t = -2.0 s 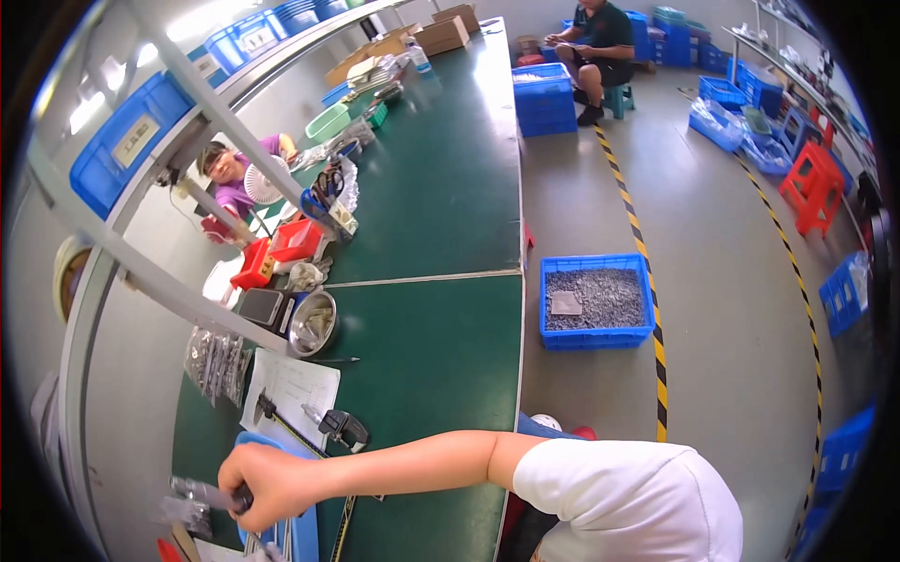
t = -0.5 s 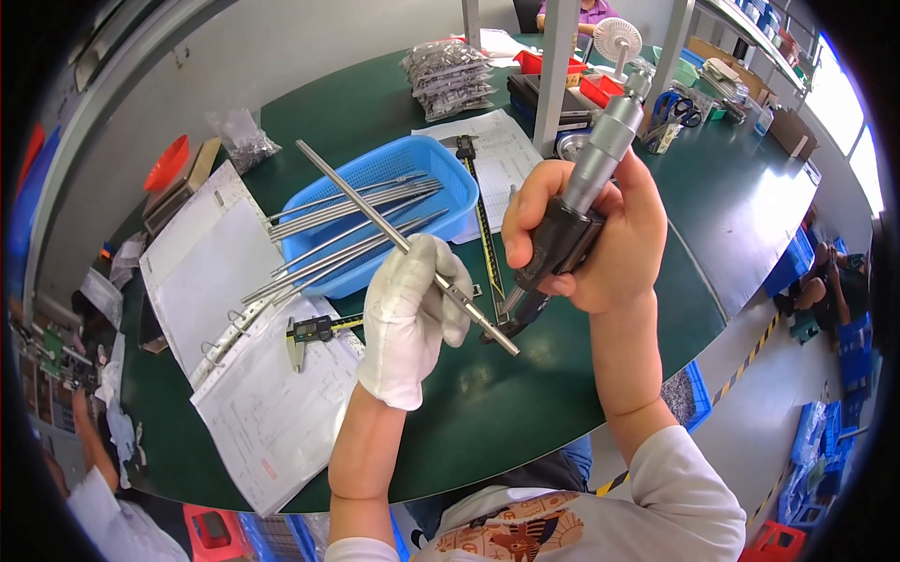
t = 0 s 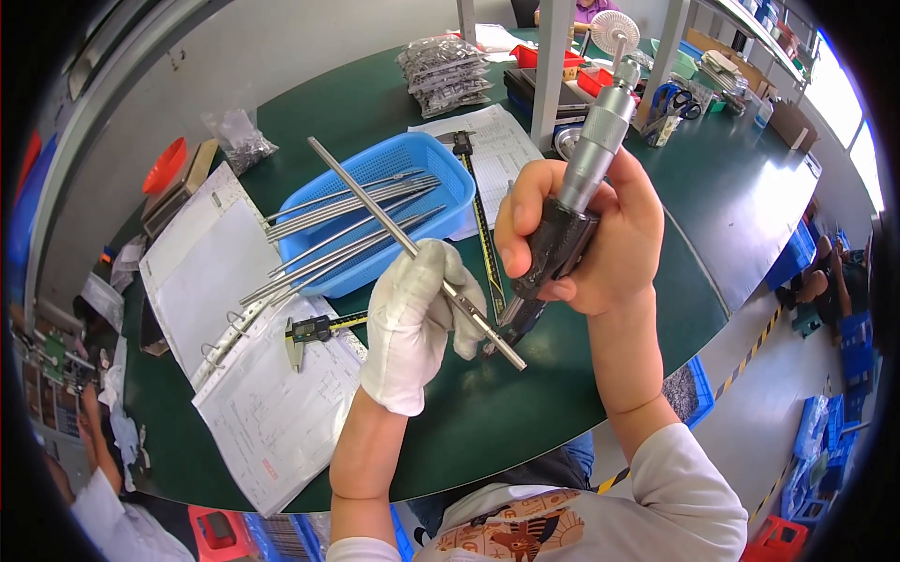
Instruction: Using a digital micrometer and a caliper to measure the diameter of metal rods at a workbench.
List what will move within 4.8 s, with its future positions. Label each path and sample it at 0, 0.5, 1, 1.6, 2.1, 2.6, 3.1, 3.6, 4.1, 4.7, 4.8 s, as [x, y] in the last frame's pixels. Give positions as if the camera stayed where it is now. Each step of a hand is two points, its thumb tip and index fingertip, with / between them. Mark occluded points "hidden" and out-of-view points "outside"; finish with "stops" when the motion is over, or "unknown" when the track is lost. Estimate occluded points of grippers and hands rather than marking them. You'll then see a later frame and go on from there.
black digital micrometer: [565, 236] [562, 233] [563, 232] [558, 229] [533, 219] [542, 225] [555, 234] stops
steel rod: [418, 254] [419, 257] [422, 259] [422, 262] [414, 263] [415, 262] [399, 260] stops
left hand: [423, 245]/[455, 277] [420, 246]/[454, 274] [423, 247]/[452, 277] [413, 244]/[447, 269] [401, 254]/[436, 267] [399, 255]/[438, 251] [382, 239]/[416, 264] [383, 238]/[419, 260] [387, 240]/[422, 260] [381, 243]/[408, 259] [376, 240]/[405, 255]
right hand: [608, 133]/[534, 218] [607, 133]/[534, 210] [635, 133]/[527, 220] [620, 131]/[513, 224] [591, 124]/[480, 211] [597, 132]/[484, 221] [602, 136]/[502, 227] [605, 143]/[520, 226] [624, 136]/[513, 230] [609, 133]/[502, 226] [614, 135]/[507, 226]

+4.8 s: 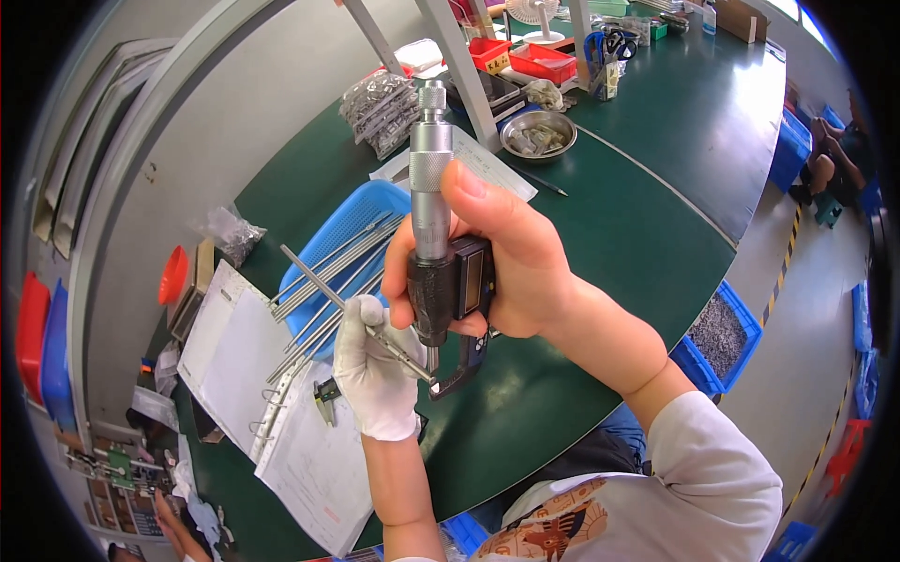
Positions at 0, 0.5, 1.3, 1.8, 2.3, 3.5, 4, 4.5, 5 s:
black digital micrometer: [440, 270] [524, 175] [610, 137] [601, 133] [485, 206] [451, 284] [436, 294] [425, 300] [443, 306]
steel rod: [357, 315] [319, 311] hidden hidden hidden hidden hidden hidden hidden
steel rod: [321, 259] [321, 259] [324, 256] [324, 248] [329, 290] hidden [370, 318] [364, 325] [346, 333]
left hand: [340, 305]/[365, 311] [319, 285]/[338, 282] [312, 251]/[328, 239] [328, 234]/[339, 231] [306, 261]/[323, 276] unknown
right hand: [461, 151]/[401, 278] [566, 83]/[488, 149] [649, 76]/[577, 93] [636, 82]/[578, 90] [505, 107]/[449, 195] [488, 154]/[403, 287] [477, 185]/[406, 300] [448, 178]/[394, 314] [472, 177]/[404, 317]

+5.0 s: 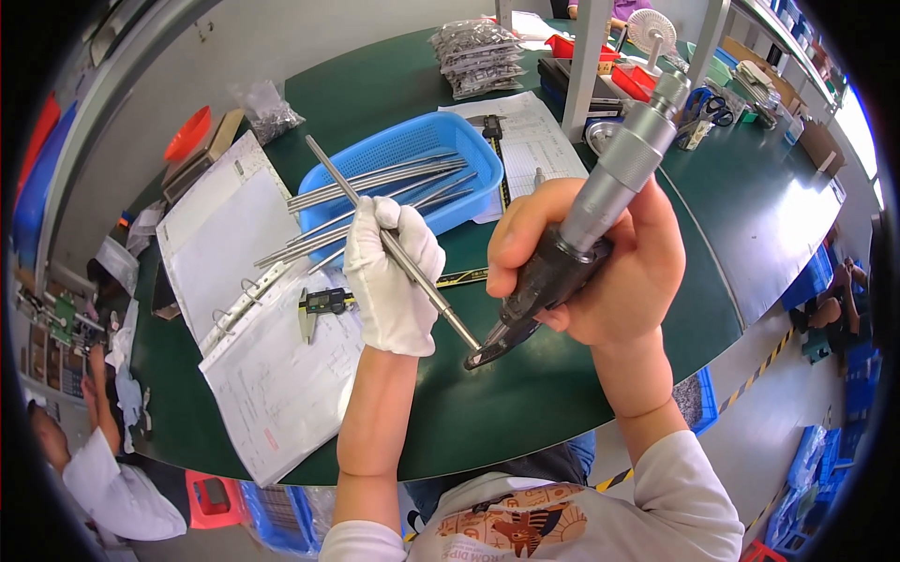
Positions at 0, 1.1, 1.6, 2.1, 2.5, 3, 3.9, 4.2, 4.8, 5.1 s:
black digital micrometer: [567, 256] [577, 250] [575, 254] [567, 258] [578, 249] [600, 243] [537, 270] [549, 231] [301, 430] [292, 458]
steel rod: [392, 246] [391, 244] [394, 243] [399, 245] [399, 244] [395, 245] [400, 243] [344, 203] [620, 160] [608, 189]
left hand: [362, 198]/[388, 225] [363, 198]/[389, 225] [367, 199]/[393, 224] [371, 199]/[397, 223] [370, 198]/[396, 223] [367, 199]/[392, 223] [372, 201]/[396, 233] [346, 191]/[394, 203] [686, 327]/[685, 255] [661, 343]/[654, 282]
right hand: [642, 152]/[522, 249] [677, 157]/[530, 242] [650, 155]/[530, 238] [662, 168]/[519, 251] [687, 156]/[521, 254] [647, 173]/[508, 261] [639, 142]/[520, 235] [606, 118]/[519, 152] [351, 407]/[328, 387] [330, 445]/[301, 423]

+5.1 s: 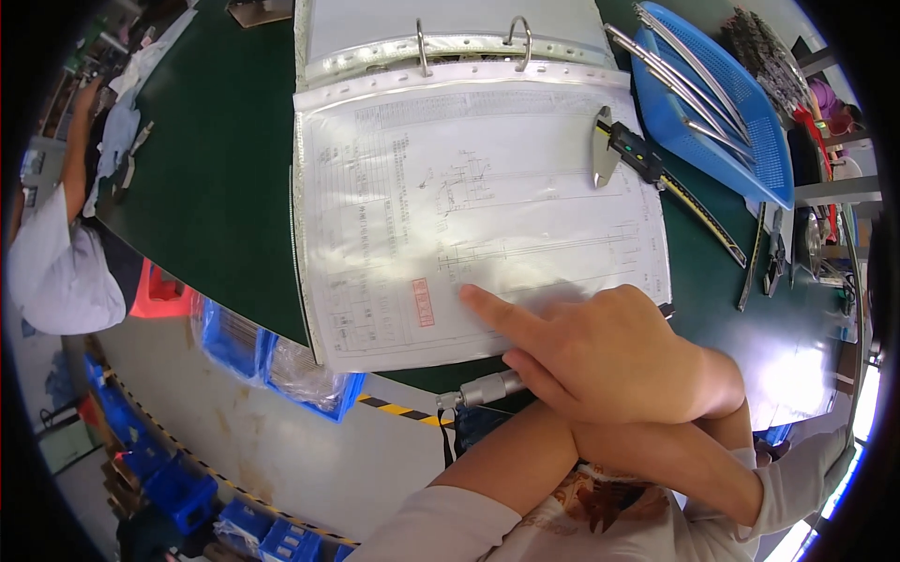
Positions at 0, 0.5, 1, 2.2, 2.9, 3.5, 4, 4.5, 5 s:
black digital micrometer: [509, 382] [496, 400] [497, 411] [777, 331] [792, 297] [788, 327] stops
steel rod: [858, 337] hidden hidden [773, 249] [694, 227] [691, 281] [693, 221] [709, 199] [705, 205]
left hand: [813, 432]/[833, 399] [794, 432]/[802, 409] [805, 425]/[803, 417] [784, 339]/[761, 350] [764, 277]/[737, 297] [732, 323]/[716, 325] [743, 330]/[735, 337] [752, 338]/[743, 349] [758, 326]/[746, 335]
right hand: [534, 355]/[492, 294] [526, 371]/[484, 301] [532, 373]/[487, 299] [785, 306]/[782, 317] [794, 292]/[785, 288] [724, 351]/[707, 361] [773, 270]/[776, 261] [786, 281]/[793, 269] [789, 254]/[786, 265]

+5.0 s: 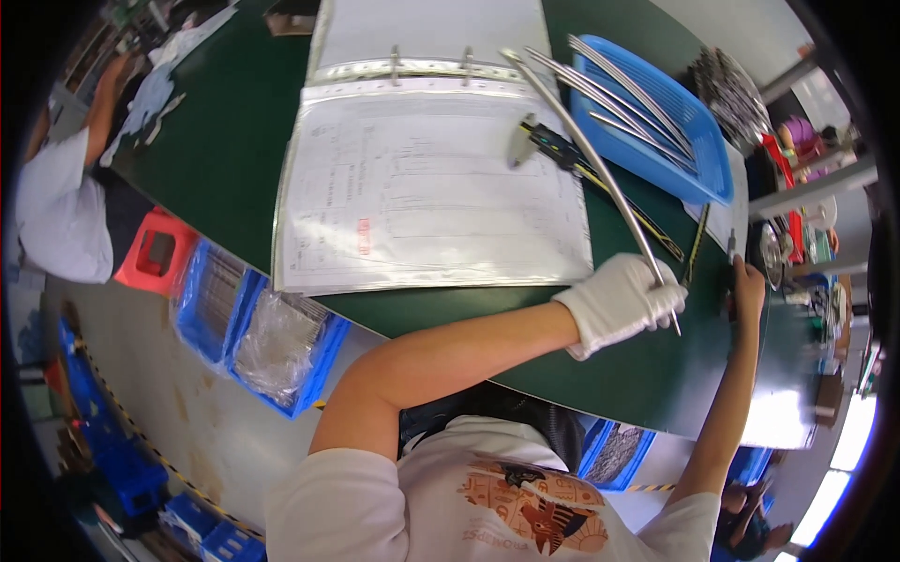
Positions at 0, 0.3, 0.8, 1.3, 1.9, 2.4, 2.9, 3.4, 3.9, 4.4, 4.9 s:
grey digital micrometer: [733, 284] [738, 284] [692, 315] [683, 315] [687, 315] stops
steel rod: [613, 190] [563, 189] [598, 232] [609, 257] [615, 257] [615, 258] [617, 254] [615, 261] [617, 265] stops
left hand: [682, 292]/[673, 307] [648, 249]/[644, 272] [637, 273]/[632, 294] [631, 282]/[620, 297] [635, 285]/[623, 301] [634, 291]/[621, 304] [630, 285]/[617, 298] [632, 297]/[620, 309] [632, 299]/[621, 311] [635, 309]/[623, 320] [627, 264]/[617, 285]
right hand: [735, 259]/[734, 272] [759, 278]/[740, 255] [727, 290]/[690, 286] [703, 285]/[676, 293] [709, 286]/[674, 293] [712, 280]/[669, 294] [710, 281]/[667, 293] [709, 284]/[670, 295] [707, 284]/[668, 292] [713, 287]/[670, 298] [714, 286]/[672, 296]

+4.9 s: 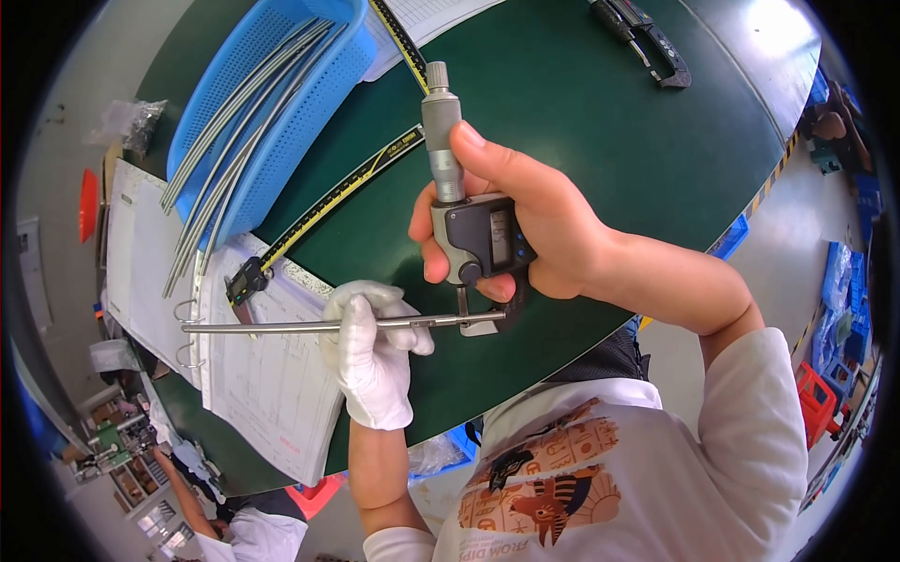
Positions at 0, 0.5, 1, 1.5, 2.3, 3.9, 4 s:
steel rod: [345, 326] [342, 331] [340, 332] [337, 335] [332, 334] stops
left hand: [348, 300]/[387, 296] [361, 309]/[387, 296] [355, 315]/[379, 299] [353, 317]/[376, 299] [344, 317]/[365, 300] [335, 310]/[356, 291] [335, 311]/[356, 291]

